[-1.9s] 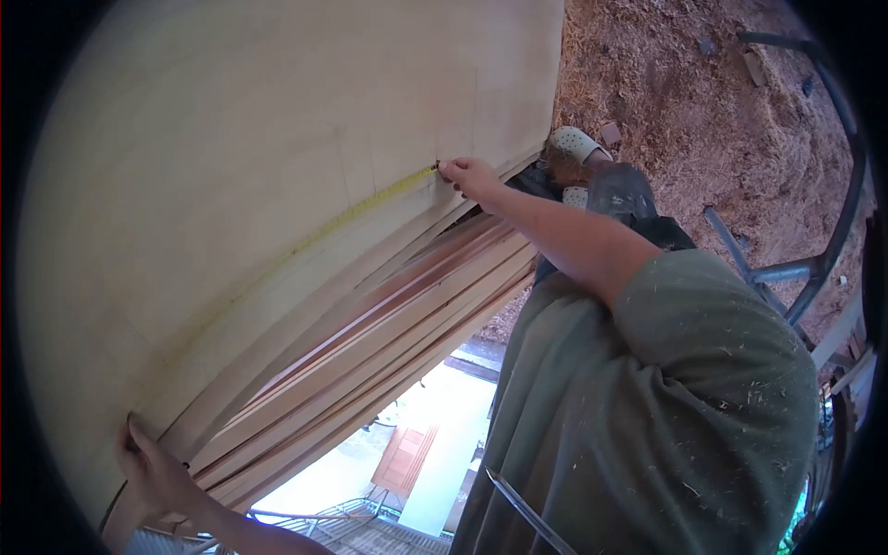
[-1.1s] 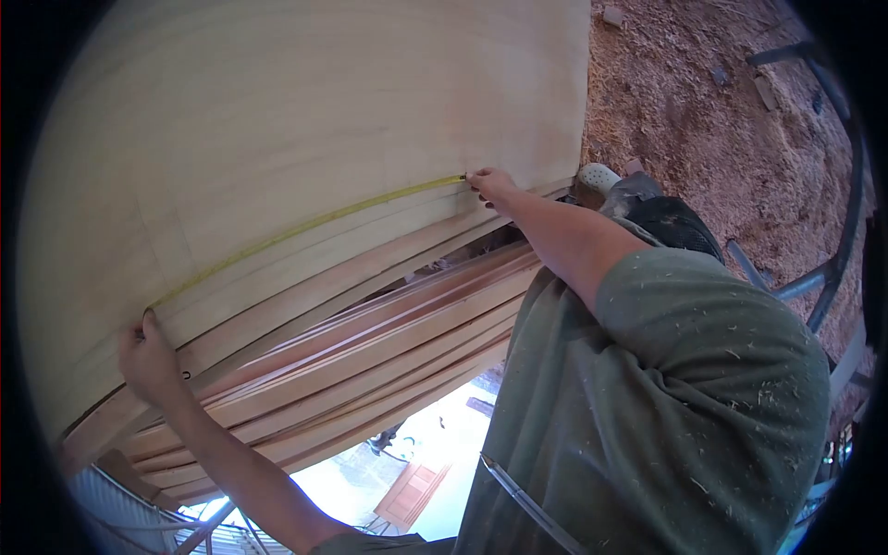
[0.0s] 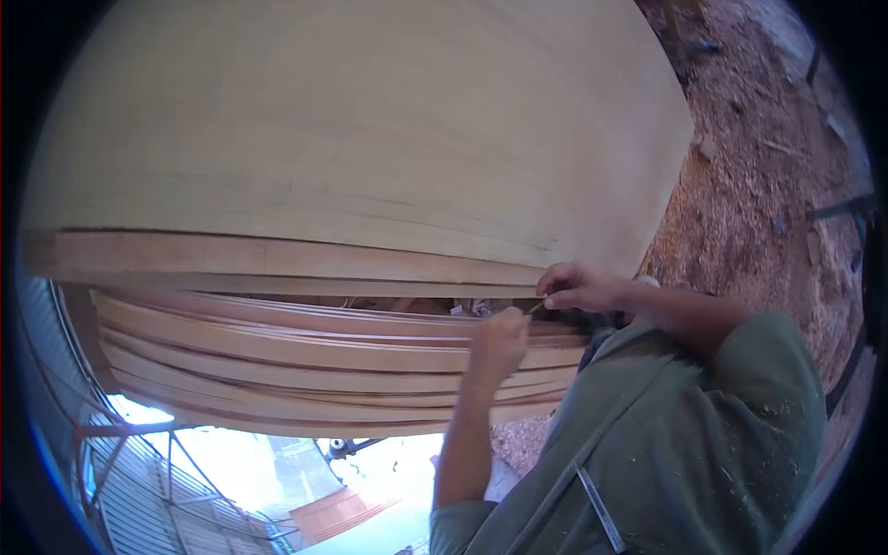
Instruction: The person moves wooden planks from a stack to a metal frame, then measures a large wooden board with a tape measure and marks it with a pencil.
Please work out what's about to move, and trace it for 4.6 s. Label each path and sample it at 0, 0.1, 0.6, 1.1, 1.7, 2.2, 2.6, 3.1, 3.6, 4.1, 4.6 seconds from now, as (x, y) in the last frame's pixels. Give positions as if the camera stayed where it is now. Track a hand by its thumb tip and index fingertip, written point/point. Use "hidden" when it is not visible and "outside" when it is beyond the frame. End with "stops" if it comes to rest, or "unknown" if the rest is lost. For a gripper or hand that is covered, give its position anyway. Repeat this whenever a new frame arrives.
yellow tape measure: (527, 314) (535, 298) (510, 284) (439, 212) stops
left hand: (524, 320)/(522, 326) (543, 302)/(544, 310) (428, 275)/(422, 273) (321, 190)/(313, 189) (324, 199)/(319, 199) (325, 199)/(318, 202) (323, 198)/(319, 203) (322, 196)/(319, 202) (324, 197)/(319, 201) (324, 199)/(317, 201) (345, 197)/(313, 197)
right hand: (550, 312)/(539, 304) (559, 297)/(543, 270) (584, 285)/(581, 280) (527, 231)/(527, 230) (529, 240)/(528, 239) (533, 246)/(531, 244) (525, 243)/(526, 245) (519, 234)/(525, 238) (521, 235)/(527, 238) (543, 242)/(544, 244) (537, 241)/(538, 245)

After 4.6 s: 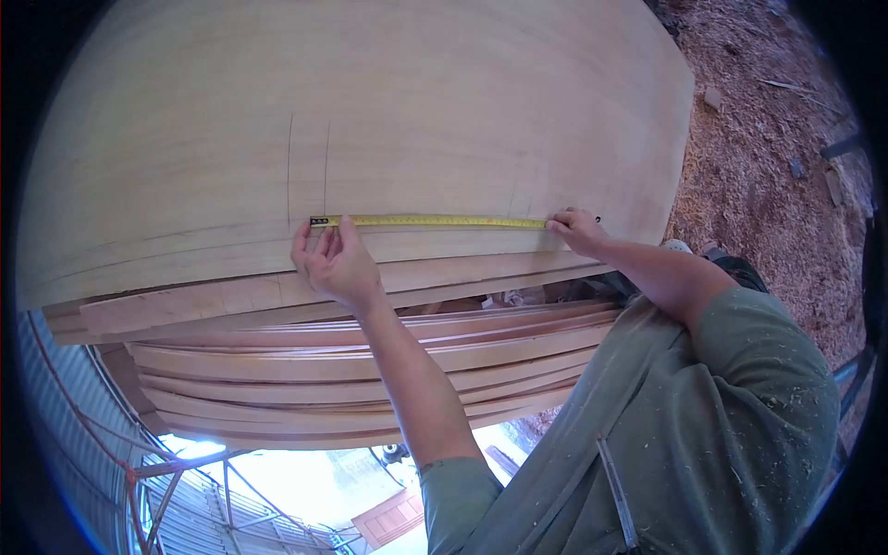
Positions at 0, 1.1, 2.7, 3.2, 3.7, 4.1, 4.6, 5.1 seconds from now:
yellow tape measure: (444, 221) (445, 218) hidden hidden (703, 255) (726, 248) (587, 295) (584, 326)

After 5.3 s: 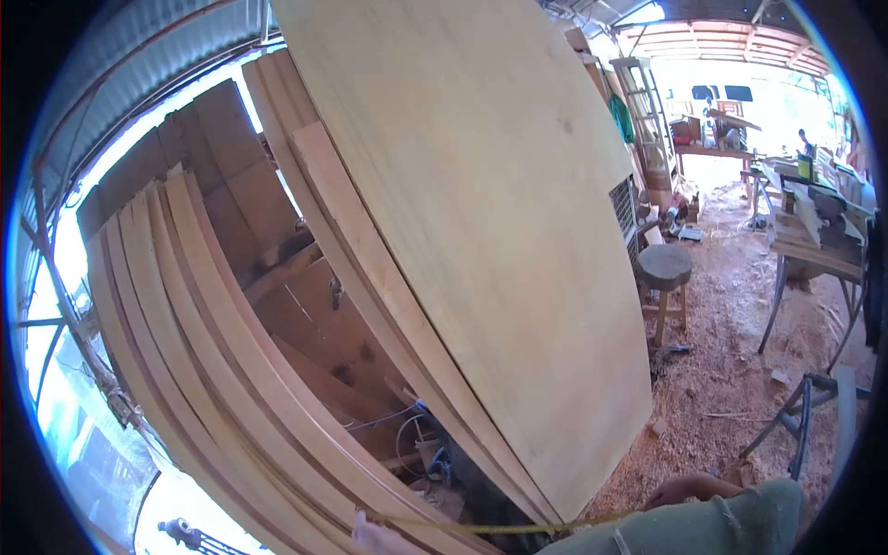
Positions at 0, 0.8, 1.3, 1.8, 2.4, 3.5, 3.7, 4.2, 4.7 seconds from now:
yellow tape measure: (513, 529) (446, 502) (408, 326) (456, 218) (432, 184) (431, 174) stops
left hand: (360, 500)/(361, 499) (391, 495)/(395, 504) (305, 223)/(306, 226) (409, 130)/(403, 140) (429, 162)/(413, 167) (428, 159)/(416, 162) stops
right hand: (642, 508)/(642, 512) (627, 519)/(626, 519) (605, 472)/(601, 476) (568, 416)/(564, 426) (525, 362)/(520, 372) (519, 348)/(515, 358) stops

